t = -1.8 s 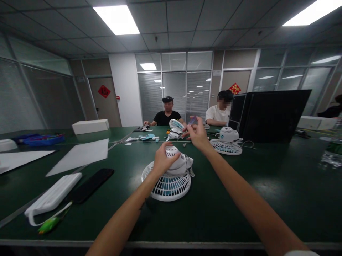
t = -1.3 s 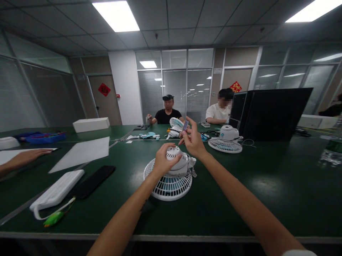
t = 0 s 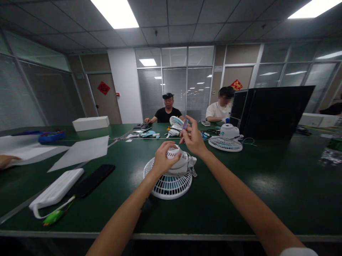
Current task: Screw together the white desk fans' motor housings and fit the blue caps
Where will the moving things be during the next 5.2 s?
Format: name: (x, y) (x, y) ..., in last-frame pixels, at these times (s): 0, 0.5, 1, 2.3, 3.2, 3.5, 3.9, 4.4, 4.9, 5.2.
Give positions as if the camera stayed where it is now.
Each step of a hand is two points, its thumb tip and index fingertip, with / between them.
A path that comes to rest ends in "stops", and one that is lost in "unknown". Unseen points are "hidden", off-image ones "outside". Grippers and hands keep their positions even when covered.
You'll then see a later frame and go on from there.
blue-handled screwdriver: (183, 131) (180, 132) (181, 132) (180, 133) (179, 133) (181, 133) (191, 128) (206, 170) (203, 174) (203, 174)
right hand: (182, 131)/(184, 117) (179, 133)/(179, 119) (179, 129)/(182, 125) (182, 129)/(179, 123) (180, 129)/(179, 122) (181, 128)/(180, 120) (185, 125)/(190, 119) (202, 159)/(201, 152) unknown

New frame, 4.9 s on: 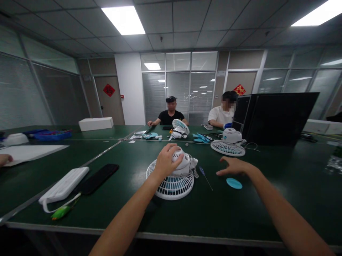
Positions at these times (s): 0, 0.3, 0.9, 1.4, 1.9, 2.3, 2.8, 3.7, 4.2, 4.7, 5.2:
round blue cap: (234, 183) (234, 183) (218, 163) (176, 143) (173, 148) (171, 148) (172, 147) (173, 146) (174, 148) (173, 149) (176, 149)
left hand: (182, 155)/(181, 150) (182, 155)/(181, 148) (183, 158)/(173, 140) (181, 156)/(167, 139) (181, 156)/(167, 139) (180, 157)/(168, 139) (180, 156)/(168, 140) (182, 157)/(170, 141) (180, 155)/(174, 142) (175, 147)/(174, 146) (176, 147)/(175, 148)

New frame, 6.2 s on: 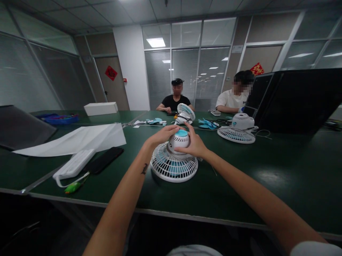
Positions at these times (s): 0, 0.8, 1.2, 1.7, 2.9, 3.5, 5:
left hand: (181, 130)/(185, 134) (187, 131)/(185, 134) (187, 132)/(185, 133) (185, 132)/(187, 132) (183, 131)/(186, 130) (181, 132)/(183, 126) (180, 131)/(182, 126)
right hand: (175, 150)/(183, 123) (175, 150)/(184, 122) (175, 151)/(183, 122) (174, 152)/(184, 126) (176, 153)/(185, 139) stops

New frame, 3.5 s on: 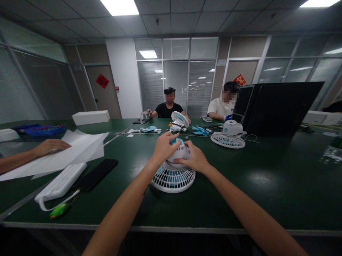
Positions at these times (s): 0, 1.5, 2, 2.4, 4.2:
white desk fan with blue blades: (174, 168) (174, 167) (175, 168) (171, 165) (263, 166)
left hand: (178, 140)/(179, 134) (177, 139)/(179, 134) (174, 138)/(178, 134) (154, 141)/(158, 139) (164, 161)/(164, 157)
right hand: (174, 161)/(182, 147) (176, 160)/(182, 145) (201, 149)/(202, 145) (164, 152)/(168, 136) (261, 137)/(267, 140)

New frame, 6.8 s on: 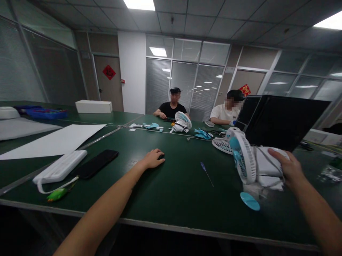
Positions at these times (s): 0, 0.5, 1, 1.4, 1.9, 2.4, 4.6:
white desk fan with blue blades: (254, 162) (243, 161) (249, 159) (254, 156) (248, 157) (192, 157) (177, 158)
left hand: (165, 160)/(166, 156) (165, 160)/(165, 156) (165, 160)/(165, 155) (165, 160)/(165, 155) (165, 160)/(165, 155) (163, 148)/(163, 150) (169, 165)/(170, 145)
right hand: (267, 151)/(274, 152) (258, 161)/(255, 163) unknown

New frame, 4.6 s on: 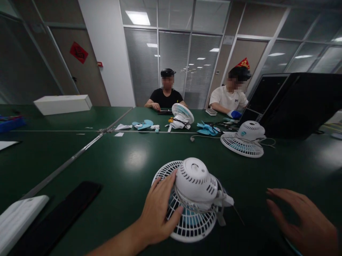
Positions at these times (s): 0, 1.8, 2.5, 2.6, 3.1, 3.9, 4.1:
left hand: (178, 208)/(175, 176) (177, 207)/(174, 177) (196, 187)/(184, 150) (204, 185)/(191, 147) (204, 189)/(200, 159) stops

